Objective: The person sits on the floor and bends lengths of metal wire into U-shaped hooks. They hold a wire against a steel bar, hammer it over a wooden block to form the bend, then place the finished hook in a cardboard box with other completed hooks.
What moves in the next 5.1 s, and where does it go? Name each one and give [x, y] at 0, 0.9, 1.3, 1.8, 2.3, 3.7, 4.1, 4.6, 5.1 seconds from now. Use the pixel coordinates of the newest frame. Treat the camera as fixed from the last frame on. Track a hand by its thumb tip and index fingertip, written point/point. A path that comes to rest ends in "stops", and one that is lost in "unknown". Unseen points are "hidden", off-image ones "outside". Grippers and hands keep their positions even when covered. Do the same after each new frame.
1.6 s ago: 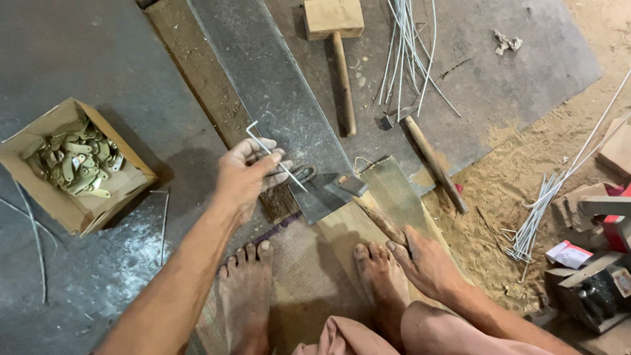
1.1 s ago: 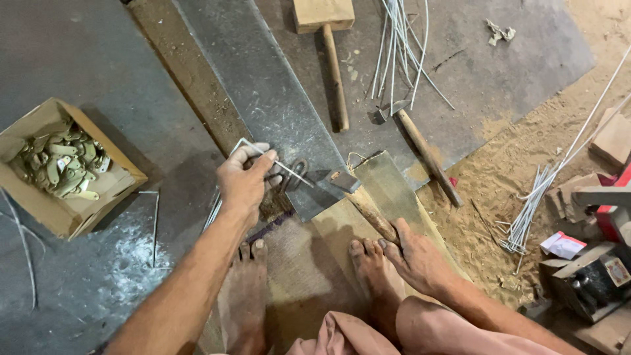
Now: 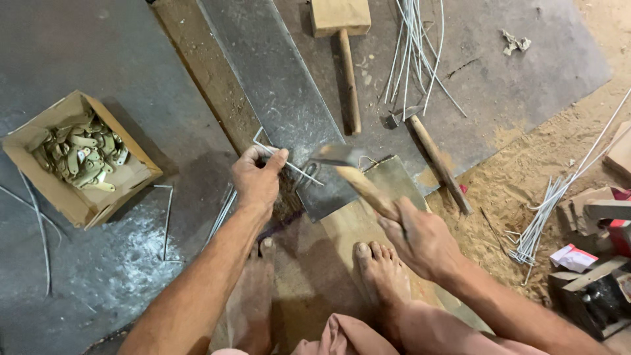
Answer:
metal-headed hammer with wooden handle: [363, 185] [386, 202] [350, 196] [361, 194] [384, 186] [368, 199] [371, 200] [368, 198] [419, 181]
silver wire with bent ends: [286, 163] [284, 162] [284, 161] [290, 166] [288, 159] [298, 159] [279, 154] [295, 193] [307, 201]
left hand: [285, 151]/[279, 155] [286, 154]/[280, 160] [291, 156]/[282, 161] [292, 158]/[282, 162] [293, 154]/[285, 157] [305, 150]/[291, 154] [273, 143]/[270, 128] [272, 176]/[276, 181] [288, 182]/[292, 190]
right hand: [384, 224]/[395, 216] [391, 236]/[391, 225] [383, 230]/[399, 223] [386, 228]/[398, 218] [395, 229]/[409, 227] [381, 235]/[395, 226] [387, 235]/[401, 232] [385, 228]/[396, 221] [425, 243]/[423, 231]

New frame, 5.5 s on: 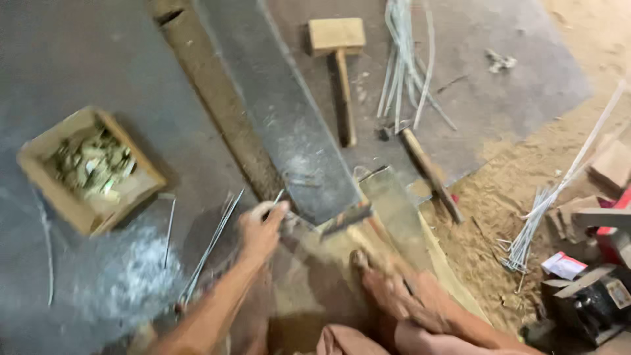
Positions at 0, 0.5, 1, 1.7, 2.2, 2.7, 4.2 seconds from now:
metal-headed hammer with wooden handle: [373, 247] [335, 239] [335, 239] [335, 239] [335, 239] [335, 239] [380, 208]
silver wire with bent ends: [299, 219] [342, 237] [353, 280] [341, 276] [358, 210] [381, 215] [489, 236]
silver wire with bent ends: [170, 233] [170, 233] [170, 233] [170, 233] [170, 233] [170, 233] [307, 212]
left hand: [284, 201]/[282, 210] [324, 225]/[327, 236] [339, 260]/[351, 275] [335, 266]/[341, 279] [228, 230]/[221, 223] [169, 226]/[158, 227] [285, 194]/[285, 193]
right hand: [389, 280]/[385, 269] [372, 253]/[366, 261] [371, 296]/[364, 287] [362, 260]/[343, 259] [365, 214]/[365, 204] [381, 223]/[382, 206] [392, 238]/[402, 231]

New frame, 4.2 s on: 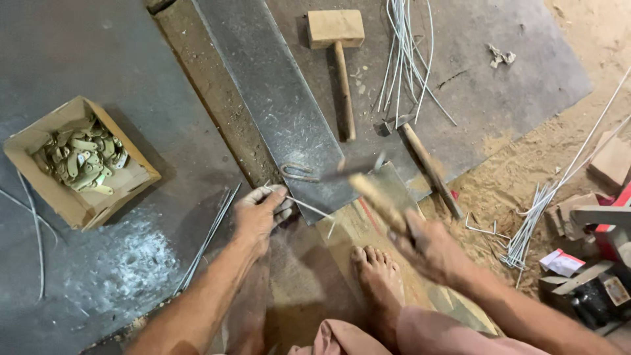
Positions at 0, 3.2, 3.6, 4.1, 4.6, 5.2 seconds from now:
metal-headed hammer with wooden handle: [380, 202] [349, 279] [347, 271] [371, 270] [455, 163] [352, 204]
silver wire with bent ends: [306, 206] [555, 239] hidden hidden hidden hidden
length of silver wire: hidden hidden [191, 210] [304, 150] [241, 160] [255, 141]
right hand: [391, 232]/[402, 226] [515, 231]/[514, 219] [391, 296]/[391, 287] [410, 300]/[417, 287] [385, 180]/[392, 163] [372, 241]/[379, 236]

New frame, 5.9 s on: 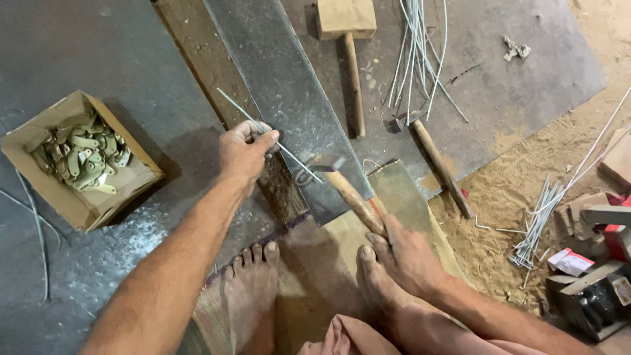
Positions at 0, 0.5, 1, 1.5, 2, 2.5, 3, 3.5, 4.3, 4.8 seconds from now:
metal-headed hammer with wooden handle: [352, 195] [386, 197] [341, 196] [348, 194] [393, 191] [537, 221] [367, 272] [373, 272] [386, 270] [386, 270]
length of silver wire: [270, 136] [269, 135] [260, 129] [264, 138] [259, 159] [278, 184] [283, 191] [301, 205] [278, 187] [298, 161]
left hand: [279, 131]/[275, 129] [278, 131]/[273, 131] [274, 135]/[268, 137] [276, 138]/[268, 140] [270, 160]/[269, 157] [287, 180]/[285, 179] [293, 193]/[293, 193] [281, 190]/[287, 193] [288, 171]/[285, 179] [302, 150]/[291, 153]
right hand: [376, 241]/[385, 231] [380, 238]/[390, 227] [375, 240]/[382, 219] [372, 235]/[383, 223] [401, 234]/[411, 232] [453, 252]/[447, 240] [396, 289]/[397, 277] [367, 272]/[362, 258] [398, 270]/[401, 259] [462, 253]/[467, 249]

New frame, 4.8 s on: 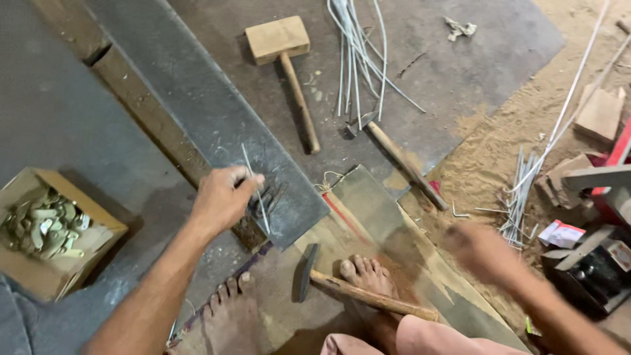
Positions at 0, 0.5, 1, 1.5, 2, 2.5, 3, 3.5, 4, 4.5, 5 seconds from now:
metal-headed hammer with wooden handle: [350, 290] [361, 287] [309, 225] [324, 221] [325, 223] [326, 227] [305, 212] [322, 216] [324, 217] [345, 214] [342, 228]
length of silver wire: [255, 188] [248, 190] [246, 178] [245, 180] [248, 180] [245, 180] [241, 183] [243, 187] [237, 185] [181, 204] [164, 217]
left hand: [255, 177]/[248, 182] [240, 183]/[239, 181] [247, 172]/[245, 172] [241, 172]/[240, 174] [246, 170]/[243, 170] [242, 171]/[241, 173] [240, 173]/[236, 177] [241, 179]/[238, 183] [238, 179]/[235, 185] [179, 192]/[179, 198] [176, 237]/[188, 226]
right hand: [446, 246]/[453, 240] [391, 299]/[397, 292] [348, 263]/[354, 244] [356, 255]/[362, 248] [356, 257]/[362, 247] [354, 257]/[364, 242] [352, 254]/[365, 246] [355, 255]/[365, 240] [358, 253]/[368, 245] [373, 250]/[386, 247] [375, 260]/[387, 252]

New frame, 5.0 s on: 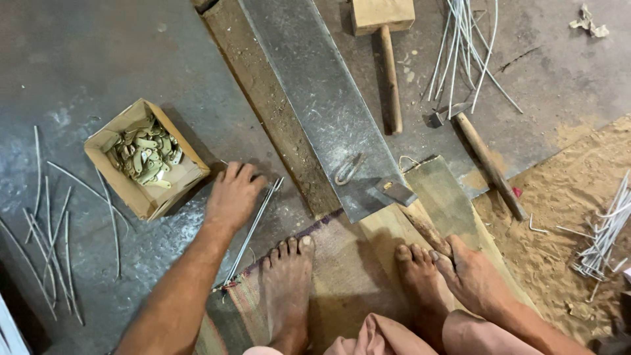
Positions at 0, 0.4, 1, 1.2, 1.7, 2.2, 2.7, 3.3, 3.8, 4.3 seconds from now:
metal-headed hammer with wooden handle: [414, 215] [412, 217] [411, 201] [400, 202] [388, 192] [415, 194] [382, 194] [475, 211] [423, 194] [573, 295]
length of silver wire: [242, 170] [290, 156] [327, 159] [323, 155] [329, 156] [330, 156] [326, 155] [324, 173] [345, 195] [348, 196]
left hand: [249, 190]/[260, 183] [276, 142]/[275, 133] [316, 149]/[314, 146] [318, 149]/[316, 147] [320, 146]/[317, 145] [321, 145]/[318, 145] [324, 145]/[317, 145] [312, 163]/[310, 154] [329, 188]/[331, 190] [334, 187]/[334, 190]
right hand: [437, 256]/[449, 251] [434, 256]/[448, 250] [437, 243]/[454, 243] [425, 236]/[439, 230] [423, 237]/[439, 231] [424, 236]/[438, 226] [419, 239]/[432, 229] [442, 232]/[446, 227] [421, 226]/[431, 218] [478, 263]/[474, 244]

